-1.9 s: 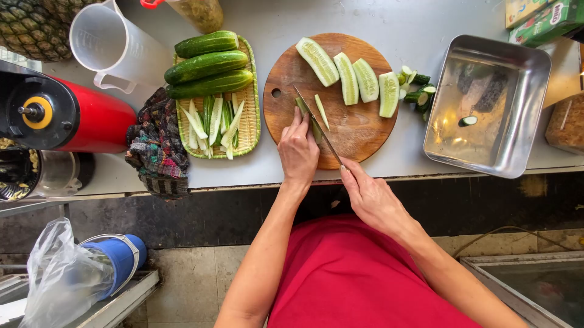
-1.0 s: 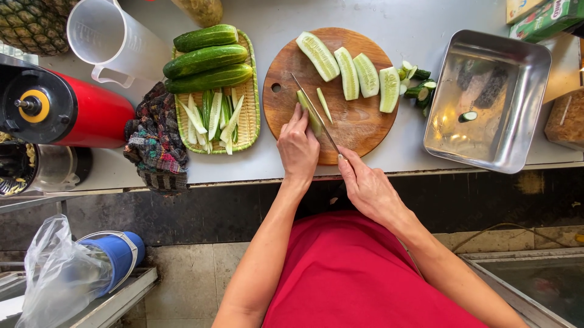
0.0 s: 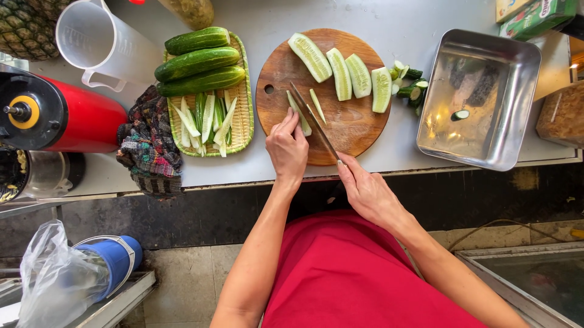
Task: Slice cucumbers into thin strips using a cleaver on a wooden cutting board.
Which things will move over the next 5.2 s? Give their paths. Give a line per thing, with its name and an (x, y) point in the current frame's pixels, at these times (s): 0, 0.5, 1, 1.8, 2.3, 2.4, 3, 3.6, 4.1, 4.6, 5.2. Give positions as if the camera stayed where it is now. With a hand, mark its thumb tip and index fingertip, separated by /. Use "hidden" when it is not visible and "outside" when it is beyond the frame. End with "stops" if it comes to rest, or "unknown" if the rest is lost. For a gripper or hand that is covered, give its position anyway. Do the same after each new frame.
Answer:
steel kitchen knife: (317, 125) (308, 118) (307, 122) (312, 118) (308, 125) (309, 127) (309, 121) (305, 124) (331, 118) (385, 101) (339, 116)
cucumber slab: (299, 112) (299, 112) (296, 114) (294, 114) (295, 120) (297, 121) (293, 112) (287, 108) (310, 96) (316, 97) (316, 97)
cucumber slab: (340, 74) (340, 74) (340, 74) (340, 74) (340, 74) (340, 74) (340, 74) (340, 74) (340, 74) (348, 72) (290, 100)
left hand: (298, 125)/(295, 109) (301, 124)/(297, 110) (301, 125)/(298, 110) (299, 128)/(295, 112) (301, 129)/(297, 112) (301, 129)/(297, 112) (298, 125)/(295, 111) (297, 126)/(297, 112) (312, 120)/(312, 106) (361, 89)/(346, 103) (311, 120)/(298, 118)
right hand: (342, 167)/(340, 152) (331, 160)/(332, 145) (331, 165)/(330, 149) (335, 162)/(336, 146) (332, 167)/(331, 150) (331, 168)/(331, 150) (332, 164)/(332, 148) (327, 165)/(326, 148) (354, 163)/(353, 149) (395, 154)/(391, 142) (362, 162)/(359, 148)

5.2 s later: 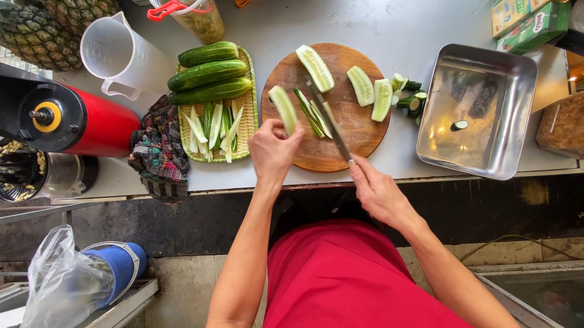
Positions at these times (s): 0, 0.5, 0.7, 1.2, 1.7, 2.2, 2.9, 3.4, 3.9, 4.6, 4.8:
steel kitchen knife: (331, 125) (317, 129) (309, 126) (311, 135) (307, 126) (309, 134) (302, 127) (306, 132) (309, 125) (302, 116) (308, 134)
cucumber slab: (284, 109) (301, 128) (300, 127) (299, 126) (299, 127) (300, 127) (298, 125) (299, 127) (300, 125) (301, 122) (295, 118)
left hand: (305, 129)/(293, 127) (303, 132)/(290, 118) (299, 133)/(295, 115) (299, 134)/(297, 115) (299, 134)/(296, 118) (298, 136)/(297, 118) (297, 138)/(295, 119) (297, 137)/(295, 120) (301, 134)/(298, 120) (303, 140)/(299, 122) (294, 134)/(291, 116)
right hand: (352, 168)/(351, 155) (336, 167)/(336, 155) (330, 167)/(331, 153) (333, 177)/(334, 161) (328, 165)/(330, 152) (329, 174)/(329, 160) (327, 168)/(326, 155) (330, 170)/(329, 157) (330, 166)/(331, 152) (324, 159)/(323, 144) (332, 172)/(332, 158)

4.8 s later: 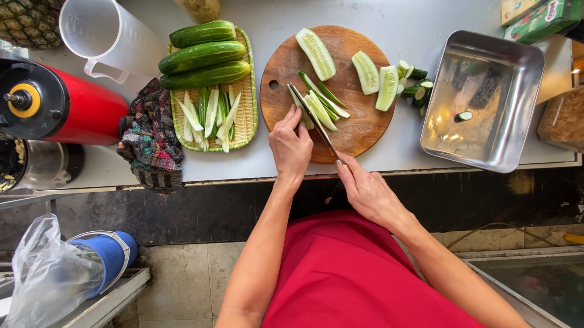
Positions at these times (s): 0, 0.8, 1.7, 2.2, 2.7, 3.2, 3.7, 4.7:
steel kitchen knife: (317, 126) (321, 127) (314, 115) (313, 117) (312, 122) (312, 118) (313, 129) (328, 145)
left hand: (301, 125)/(298, 106) (306, 130)/(306, 109) (308, 131)/(306, 111) (306, 132)/(306, 113) (301, 128)/(298, 116) (301, 123)/(298, 119) (300, 124)/(298, 120) (360, 80)/(348, 72)
right hand: (341, 166)/(340, 152) (343, 170)/(341, 154) (337, 160)/(335, 148) (333, 160)/(332, 146) (332, 164)/(330, 147) (335, 164)/(336, 148) (338, 175)/(337, 157) (348, 175)/(342, 164)

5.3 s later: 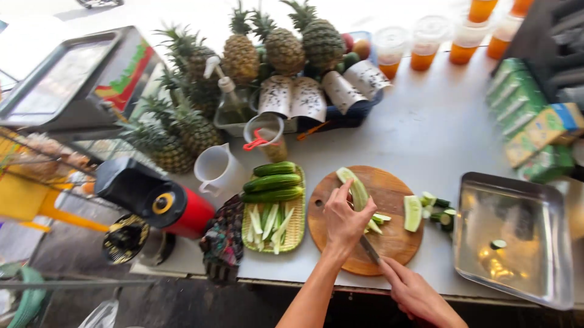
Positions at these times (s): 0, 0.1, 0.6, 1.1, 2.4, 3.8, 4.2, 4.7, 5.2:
steel kitchen knife: (365, 243) (362, 234) (340, 219) (338, 221) (336, 217) (339, 224) (336, 220) stops
cucumber slab: (357, 192) (344, 209) (332, 222) (332, 219) (334, 221) (330, 220) (330, 217) stops
left hand: (371, 201)/(351, 179) (355, 213)/(334, 193) (333, 230)/(330, 216) (335, 231)/(332, 215) (333, 233)/(334, 217) (329, 228)/(329, 215) stops
right hand: (379, 267)/(376, 262) (376, 260)/(373, 255) (359, 257)/(359, 244) (356, 258)/(357, 244) (355, 256)/(354, 242) (356, 260)/(356, 245) (354, 258)/(354, 246) stops

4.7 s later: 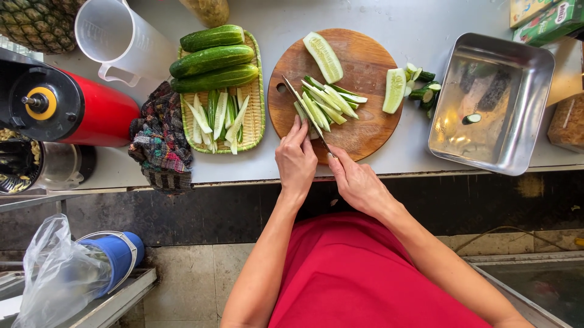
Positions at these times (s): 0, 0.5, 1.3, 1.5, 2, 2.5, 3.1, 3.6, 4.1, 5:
steel kitchen knife: (310, 118) (310, 121) (310, 128) (308, 121) (315, 130) (310, 124) (306, 123) (305, 119) (302, 93) (313, 121)
cucumber slab: (306, 119) (301, 117) (292, 113) (299, 116) (302, 116) (300, 119) (298, 116) (300, 114) hidden hidden
cucumber slab: (394, 90) (394, 90) (394, 90) (394, 90) (394, 90) (394, 90) (394, 90) (394, 90) (394, 90) (296, 129)
left hand: (305, 137)/(304, 118) (302, 134)/(299, 116) (292, 127)/(290, 115) (302, 132)/(300, 117) (303, 132)/(301, 116) (302, 132)/(301, 120) (300, 129)/(299, 120) (301, 130)/(301, 122) (354, 100)/(348, 87) (300, 131)/(280, 109)
right hand: (332, 162)/(331, 146) (333, 165)/(333, 149) (334, 168)/(331, 153) (332, 165)/(331, 150) (336, 170)/(335, 155) (334, 164)/(332, 149) (328, 164)/(328, 150) (325, 158)/(324, 142) (341, 166)/(339, 157) (335, 161)/(336, 148)

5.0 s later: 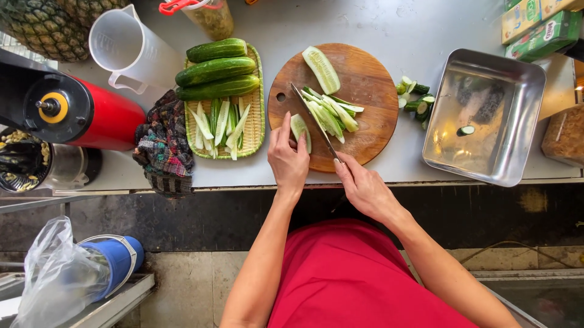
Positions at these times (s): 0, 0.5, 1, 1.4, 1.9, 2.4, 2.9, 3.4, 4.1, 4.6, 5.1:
steel kitchen knife: (318, 125) (308, 128) (313, 137) (309, 131) (315, 138) (305, 128) (309, 136) (308, 130) (307, 137) (310, 129) (299, 129)
left hand: (305, 134)/(286, 112) (302, 133)/(297, 117) (300, 137)/(298, 118) (299, 137)/(297, 117) (300, 139)/(298, 117) (297, 140)/(295, 117) stops
right hand: (339, 166)/(340, 153) (330, 169)/(331, 153) (334, 181)/(333, 163) (331, 170)/(331, 156) (334, 177)/(332, 162) (328, 170)/(328, 155) (331, 177)/(329, 161) (332, 169)/(331, 157) (329, 178)/(328, 162) (329, 169)/(330, 155) (321, 172)/(322, 158)

